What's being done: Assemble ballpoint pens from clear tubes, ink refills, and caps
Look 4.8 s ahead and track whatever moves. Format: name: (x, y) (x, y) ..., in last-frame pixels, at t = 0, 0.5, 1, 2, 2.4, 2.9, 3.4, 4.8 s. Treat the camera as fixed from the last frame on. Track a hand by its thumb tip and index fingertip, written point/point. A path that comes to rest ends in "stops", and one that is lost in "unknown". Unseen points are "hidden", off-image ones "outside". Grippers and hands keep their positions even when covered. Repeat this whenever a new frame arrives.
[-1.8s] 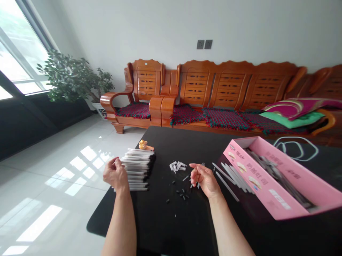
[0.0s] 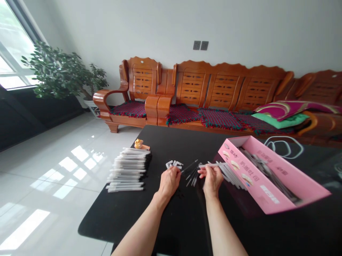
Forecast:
clear pen tube: (211, 166) (212, 165) (211, 166) (212, 168) (206, 166) (199, 168) stops
small black pen tip: hidden hidden hidden hidden (184, 175) (184, 171) (183, 171) (181, 167)
left hand: (179, 173)/(180, 175) (179, 171)/(180, 175) (181, 171)/(181, 173) (181, 190)/(186, 188) (187, 175)/(185, 176) (183, 169)/(182, 169) (185, 170)/(183, 170) (183, 167)/(182, 170)
right hand: (206, 165)/(207, 166) (210, 163)/(211, 164) (207, 164)/(207, 166) (209, 167)/(208, 164) (205, 167)/(204, 164) (195, 169)/(194, 167) (194, 169)/(193, 167) (192, 166)/(190, 169)

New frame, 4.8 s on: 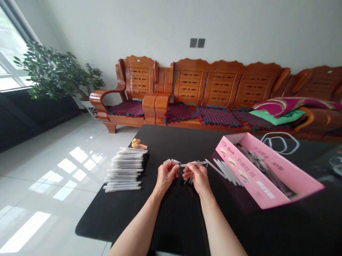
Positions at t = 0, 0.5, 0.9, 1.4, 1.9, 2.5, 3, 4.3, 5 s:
clear pen tube: (193, 164) (193, 164) (193, 164) (193, 164) (193, 165) (193, 164) (193, 164) (193, 163) (182, 165)
left hand: (180, 165)/(179, 168) (181, 166)/(180, 167) (181, 166)/(180, 168) (180, 165)/(179, 169) (180, 165)/(180, 170) (179, 165)/(179, 171) (180, 166)/(179, 171) (168, 163)/(171, 159) (167, 163)/(168, 161)

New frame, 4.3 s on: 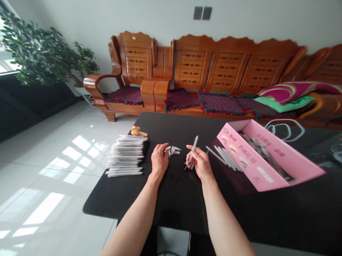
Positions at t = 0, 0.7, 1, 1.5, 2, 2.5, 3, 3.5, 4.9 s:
clear pen tube: (193, 149) (183, 151) (183, 151) (183, 150) (183, 151) (182, 152) (179, 151) (179, 153) (114, 154)
left hand: (169, 150)/(171, 146) (167, 150)/(168, 148) (167, 150)/(169, 151) (167, 146)/(169, 145) (173, 148)/(174, 146) (173, 147)/(173, 147) (166, 144)/(167, 143) (170, 146)/(170, 146) (109, 148)/(109, 148)
right hand: (192, 152)/(188, 147) (189, 152)/(186, 151) (189, 152)/(186, 151) (190, 152)/(187, 151) (189, 152)/(186, 152) (189, 153)/(186, 152) (189, 153)/(185, 152) (186, 154)/(183, 153) (185, 155)/(184, 157)

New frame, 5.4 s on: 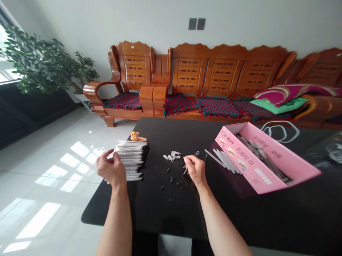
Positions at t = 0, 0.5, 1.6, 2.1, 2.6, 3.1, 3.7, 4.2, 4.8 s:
clear pen tube: (215, 159) (214, 157) (207, 151) (211, 152) (210, 152) (207, 151) (206, 153) (203, 154) (196, 156)
small black pen tip: hidden hidden hidden hidden hidden hidden hidden (183, 167) (180, 160)
right hand: (186, 159)/(184, 161) (215, 158)/(214, 156) (205, 152)/(206, 153) (210, 151)/(213, 149) (209, 151)/(212, 149) (202, 153)/(204, 151) (206, 153)/(207, 151) (204, 154)/(205, 151) (193, 156)/(193, 155)

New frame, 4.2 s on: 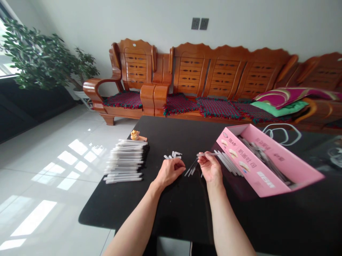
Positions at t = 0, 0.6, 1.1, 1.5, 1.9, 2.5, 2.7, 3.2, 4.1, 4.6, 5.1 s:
clear pen tube: (205, 155) (197, 157) stops
small black pen tip: (184, 168) (181, 161) (182, 161) (181, 161) (182, 161) (181, 161) hidden hidden hidden hidden hidden
left hand: (185, 170)/(185, 169) (184, 161)/(181, 160) (184, 162)/(181, 160) (184, 162)/(181, 161) (184, 162)/(181, 161) (184, 163)/(181, 161) (183, 160)/(182, 158) (183, 160)/(180, 164) (184, 160)/(181, 163) (184, 161)/(181, 160) (184, 161)/(181, 155)
right hand: (206, 155)/(206, 152) (194, 158)/(195, 156) stops

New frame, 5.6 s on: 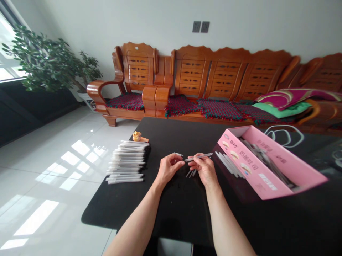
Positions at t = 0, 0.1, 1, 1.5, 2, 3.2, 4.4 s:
clear pen tube: (199, 157) (200, 156) (194, 159) (200, 155) (195, 158) (193, 160) (187, 155)
translucent pen cap: hidden hidden (168, 159) (169, 160) (173, 159) (181, 162) (176, 155)
left hand: (183, 160)/(181, 159) (173, 154)/(173, 152) (164, 160)/(168, 156) (166, 161)/(169, 159) (172, 159)/(172, 159) (181, 162)/(181, 166) (171, 155)/(174, 155)
right hand: (194, 158)/(195, 156) (196, 157)/(196, 153) (196, 158)/(193, 152) (202, 155)/(199, 153) (199, 155)/(196, 155) (196, 156)/(194, 158) (202, 154)/(197, 152)

